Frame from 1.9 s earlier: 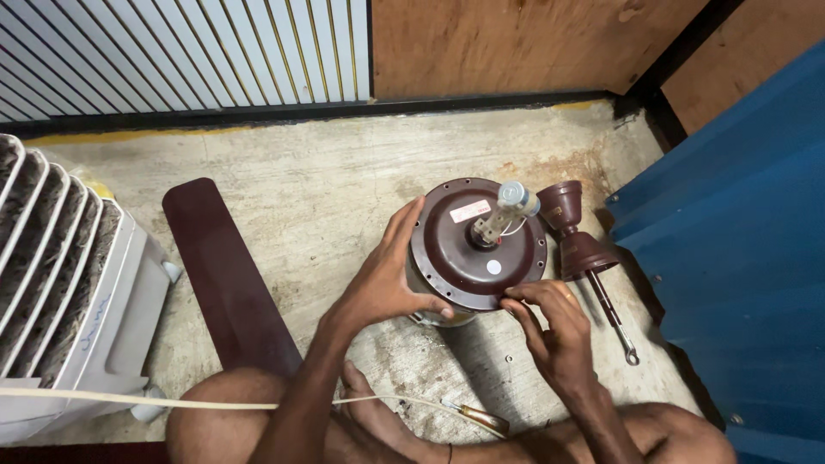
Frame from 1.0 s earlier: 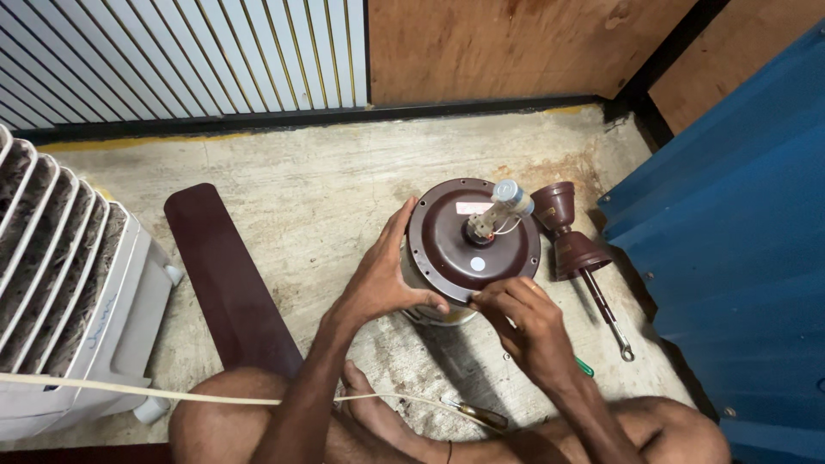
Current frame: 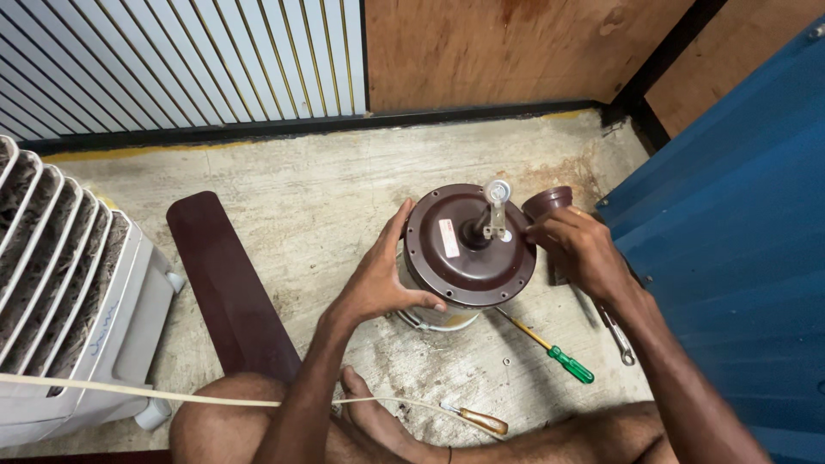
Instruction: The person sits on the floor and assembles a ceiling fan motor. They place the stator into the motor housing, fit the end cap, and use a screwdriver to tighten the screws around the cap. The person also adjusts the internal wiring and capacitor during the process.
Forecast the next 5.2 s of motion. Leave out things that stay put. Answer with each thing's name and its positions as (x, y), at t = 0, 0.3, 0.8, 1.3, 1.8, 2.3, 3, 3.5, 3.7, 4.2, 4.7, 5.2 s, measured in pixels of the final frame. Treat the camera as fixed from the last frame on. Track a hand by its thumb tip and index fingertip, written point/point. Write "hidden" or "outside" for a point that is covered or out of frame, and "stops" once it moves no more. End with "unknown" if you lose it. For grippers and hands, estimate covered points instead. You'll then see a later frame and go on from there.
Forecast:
left hand: (443, 317)/(406, 199) (434, 305)/(402, 195) (407, 253)/(407, 210) (446, 318)/(404, 201) (444, 309)/(398, 193) (436, 300)/(405, 198) (433, 293)/(408, 208) (454, 302)/(414, 204) (453, 302)/(413, 204) (454, 303)/(411, 205) (456, 308)/(412, 208) (447, 303)/(416, 212)
right hand: (541, 244)/(532, 233) (530, 222)/(523, 218) (534, 274)/(525, 268) (516, 301)/(503, 291) (528, 287)/(515, 279) (545, 265)/(523, 255) (504, 294)/(486, 288) (497, 304)/(489, 286) (499, 301)/(489, 283) stops

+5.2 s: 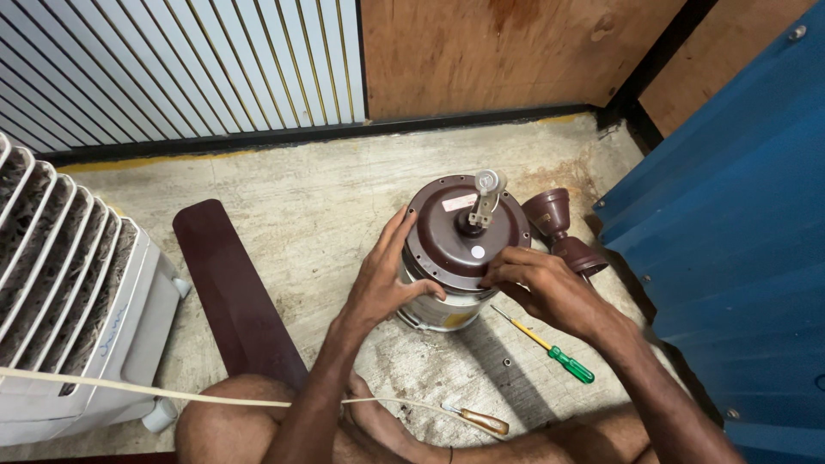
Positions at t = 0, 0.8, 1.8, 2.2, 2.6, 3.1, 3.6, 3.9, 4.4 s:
right hand: (499, 294)/(487, 287) (484, 294)/(484, 285) (483, 302)/(483, 279) (484, 294)/(488, 286) (480, 293)/(486, 279) (472, 294)/(489, 281) (483, 292)/(491, 281) (485, 299)/(487, 281) (482, 291)/(489, 280)

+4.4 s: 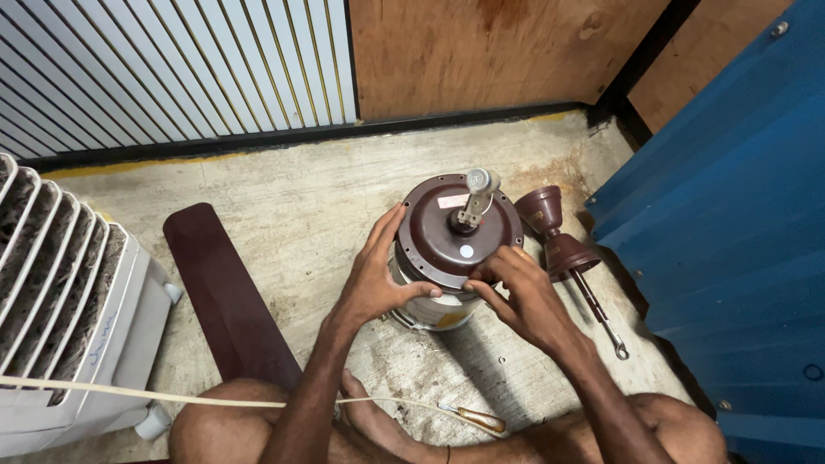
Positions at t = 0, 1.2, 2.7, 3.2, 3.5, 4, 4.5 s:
right hand: (472, 292)/(478, 281) (486, 293)/(478, 280) (479, 299)/(473, 286) (471, 296)/(462, 281) (475, 295)/(460, 283) (492, 292)/(473, 281) (493, 291)/(476, 276)

